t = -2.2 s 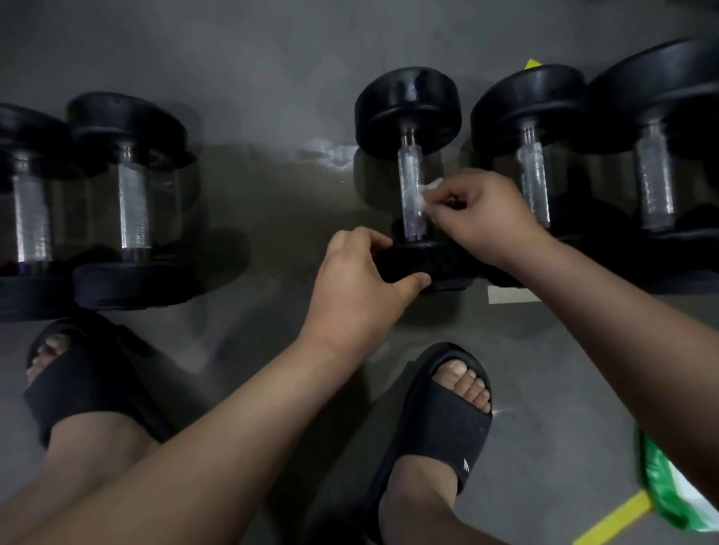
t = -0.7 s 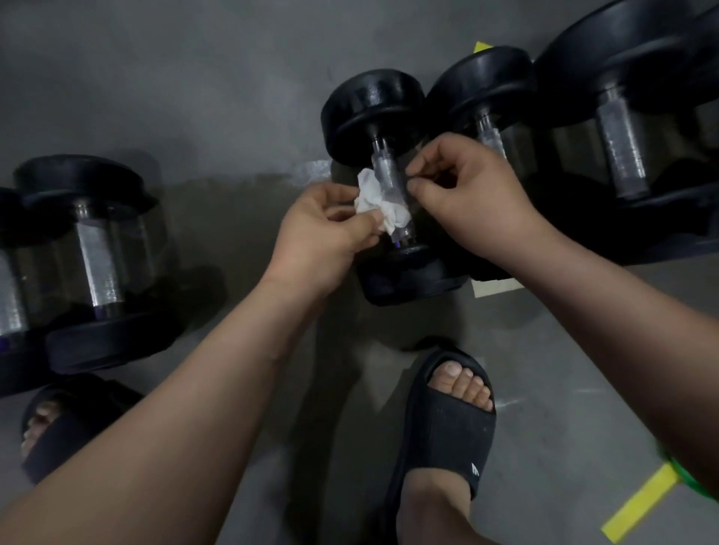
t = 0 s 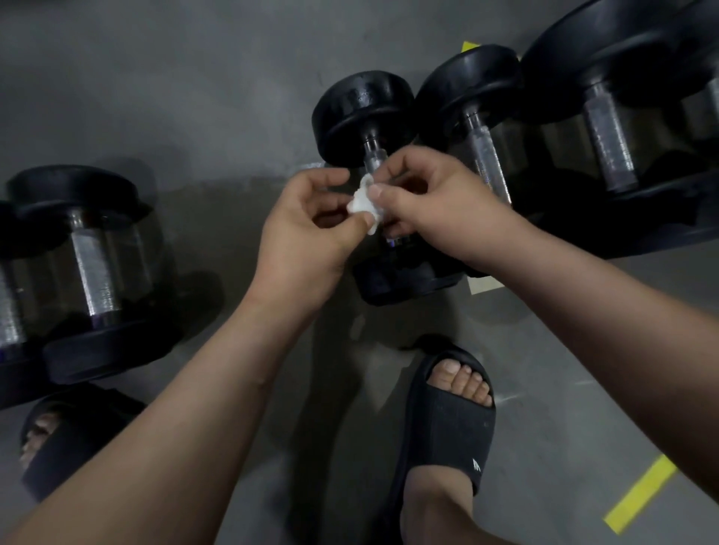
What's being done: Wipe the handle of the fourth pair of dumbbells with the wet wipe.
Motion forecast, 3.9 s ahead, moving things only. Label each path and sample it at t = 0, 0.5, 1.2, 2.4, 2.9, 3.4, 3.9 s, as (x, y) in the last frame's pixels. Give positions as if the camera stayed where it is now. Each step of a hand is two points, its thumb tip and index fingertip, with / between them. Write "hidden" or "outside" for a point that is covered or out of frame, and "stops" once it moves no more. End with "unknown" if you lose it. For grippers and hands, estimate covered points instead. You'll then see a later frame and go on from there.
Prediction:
white wet wipe: (364, 203) (364, 209) (362, 157) (372, 159) (372, 152) (374, 182) (384, 220)
left hand: (369, 214)/(347, 182) (363, 209)/(361, 202) (375, 160)/(374, 155) (363, 166)/(368, 151) (365, 161)/(374, 145) (379, 191)/(386, 194) (379, 220)/(393, 215)
right hand: (371, 190)/(376, 191) (393, 199)/(397, 196) (411, 247)/(422, 235) (416, 247)/(424, 235) (416, 249)/(427, 236) (414, 250)/(424, 240) (424, 221)/(431, 223)

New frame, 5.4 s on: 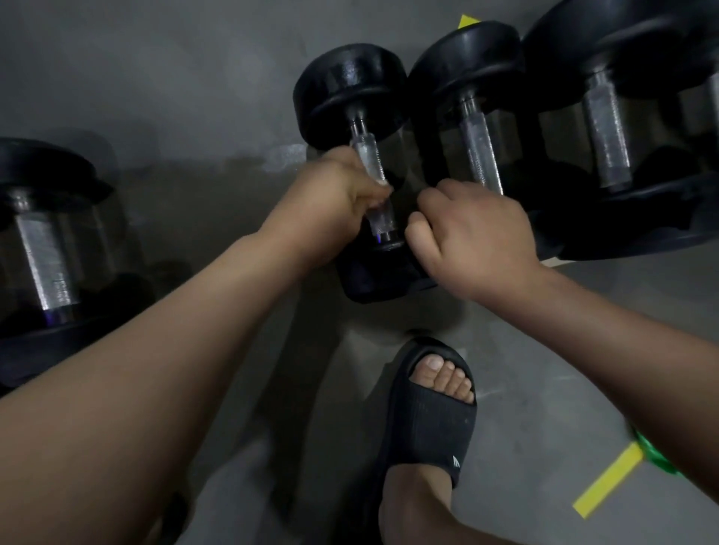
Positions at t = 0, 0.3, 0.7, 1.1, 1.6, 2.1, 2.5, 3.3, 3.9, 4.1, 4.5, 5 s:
white wet wipe: (379, 189) (369, 154) (376, 145) (380, 164) (359, 167) (356, 162) (356, 181) (373, 202) (386, 215) (364, 177) (349, 161) (357, 167)
left hand: (385, 189)/(381, 196) (378, 163)/(368, 171) (374, 160)/(377, 162) (389, 177)/(370, 177) (360, 169)/(366, 156) (357, 163)/(359, 155) (364, 189)/(360, 182) (367, 217)/(370, 207) (384, 217)/(388, 210) (366, 177)/(359, 174) (339, 168)/(351, 154) (367, 172)/(361, 169)

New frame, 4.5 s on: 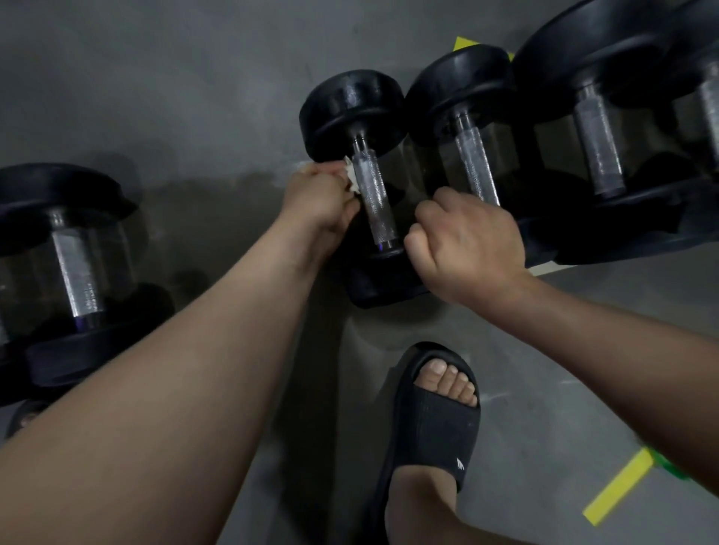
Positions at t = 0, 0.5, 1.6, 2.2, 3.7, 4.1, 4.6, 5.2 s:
white wet wipe: (352, 175) (359, 181) (373, 155) (357, 146) (377, 178) (383, 190) (386, 167) (384, 181)
left hand: (342, 182)/(353, 169) (368, 186)/(362, 183) (361, 165)/(354, 160) (335, 222)/(345, 210) (340, 213)/(351, 226) (337, 217)/(349, 225) stops
right hand: (418, 221)/(435, 233) (418, 222)/(435, 233) (413, 217)/(434, 227) (358, 158)/(362, 154) (375, 172)/(370, 155) (378, 186)/(375, 174) (379, 175)/(372, 159) (377, 169)/(382, 169)

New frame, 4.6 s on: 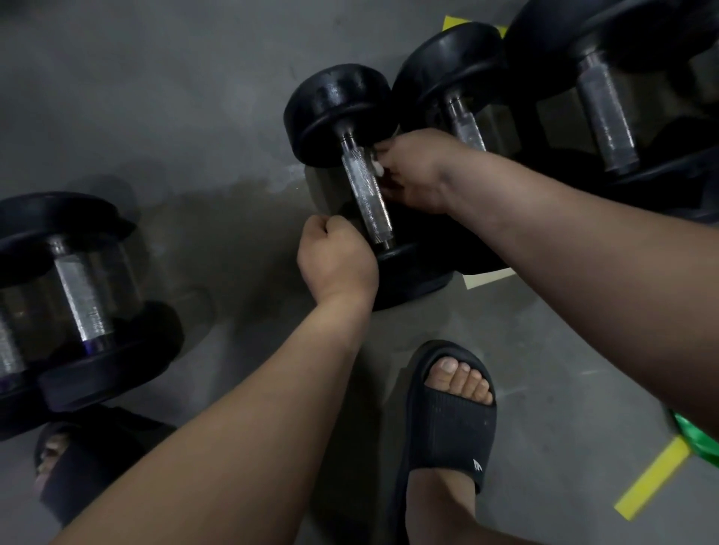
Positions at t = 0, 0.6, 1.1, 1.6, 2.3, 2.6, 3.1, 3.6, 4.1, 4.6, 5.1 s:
white wet wipe: (377, 164) (376, 178) (386, 208) (388, 222) (382, 219) (358, 154) (355, 166) (352, 144) (368, 153) (374, 169) (369, 160)
right hand: (371, 173)/(362, 156) (369, 167)/(373, 167) (368, 200)/(396, 201) (380, 226)/(401, 219) (383, 227)/(393, 212) (352, 152)/(366, 157) (354, 164)/(366, 164) (351, 137)/(368, 159) (365, 160)/(357, 157) (368, 173)/(384, 166) (364, 165)/(383, 160)

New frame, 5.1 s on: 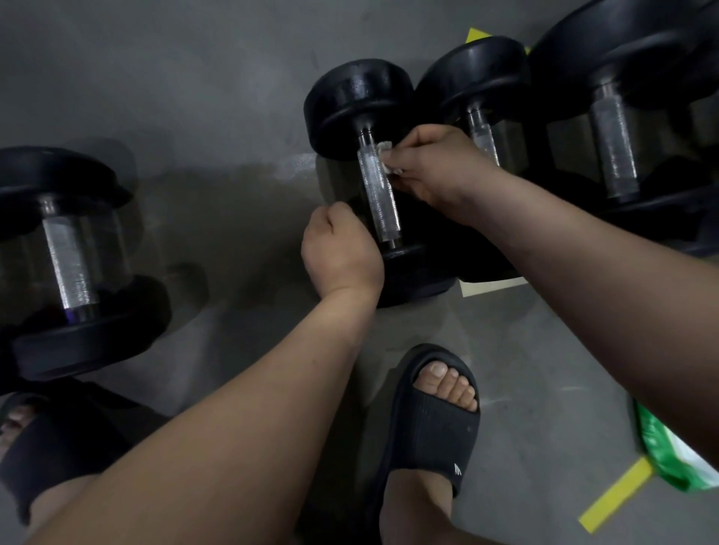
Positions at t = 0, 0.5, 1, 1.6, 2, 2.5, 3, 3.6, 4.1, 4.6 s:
white wet wipe: (386, 157) (392, 195) (394, 229) (370, 177) (375, 144) (377, 160) (362, 137) (354, 144) (371, 132) (366, 163)
left hand: (330, 210)/(351, 222) (330, 215)/(356, 221) (316, 214)/(348, 221) (319, 215)/(349, 222) (326, 220)/(349, 220) (364, 167)/(369, 153) (366, 129)/(357, 142) (364, 144)/(360, 155) (376, 131)/(371, 139) (374, 168)/(363, 181)
right hand: (380, 162)/(400, 159) (385, 196)/(409, 198) (391, 241)/(415, 232) (387, 188)/(367, 177) (376, 148)/(382, 149) (421, 172)/(385, 166) (408, 219)/(436, 232) (414, 220)/(438, 228) stops

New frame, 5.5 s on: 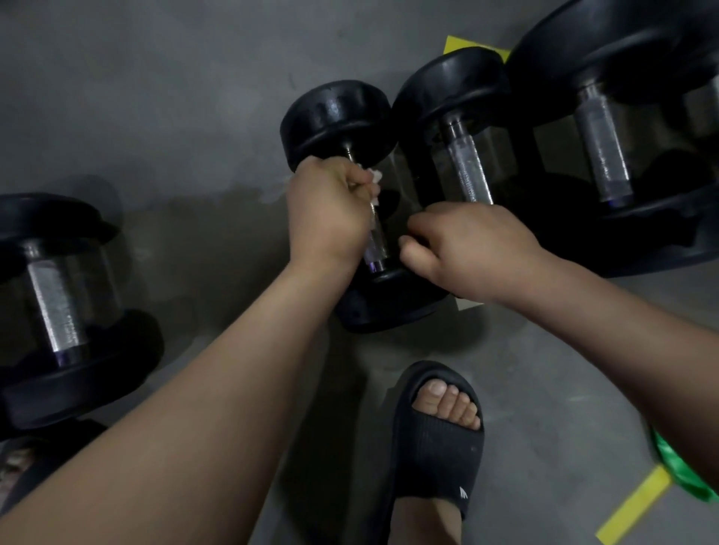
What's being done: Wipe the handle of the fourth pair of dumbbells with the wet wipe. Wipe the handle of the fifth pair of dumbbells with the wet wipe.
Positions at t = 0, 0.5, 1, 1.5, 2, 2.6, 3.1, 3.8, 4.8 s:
white wet wipe: (374, 182) (366, 220) (364, 256) (347, 223) hidden outside outside outside outside
left hand: (368, 184)/(371, 182) (365, 228)/(359, 226) (363, 267)/(356, 261) (358, 228)/(333, 198) unknown
right hand: (398, 237)/(419, 241) (400, 237)/(416, 239) (404, 239)/(422, 244) (409, 220)/(402, 221) unknown

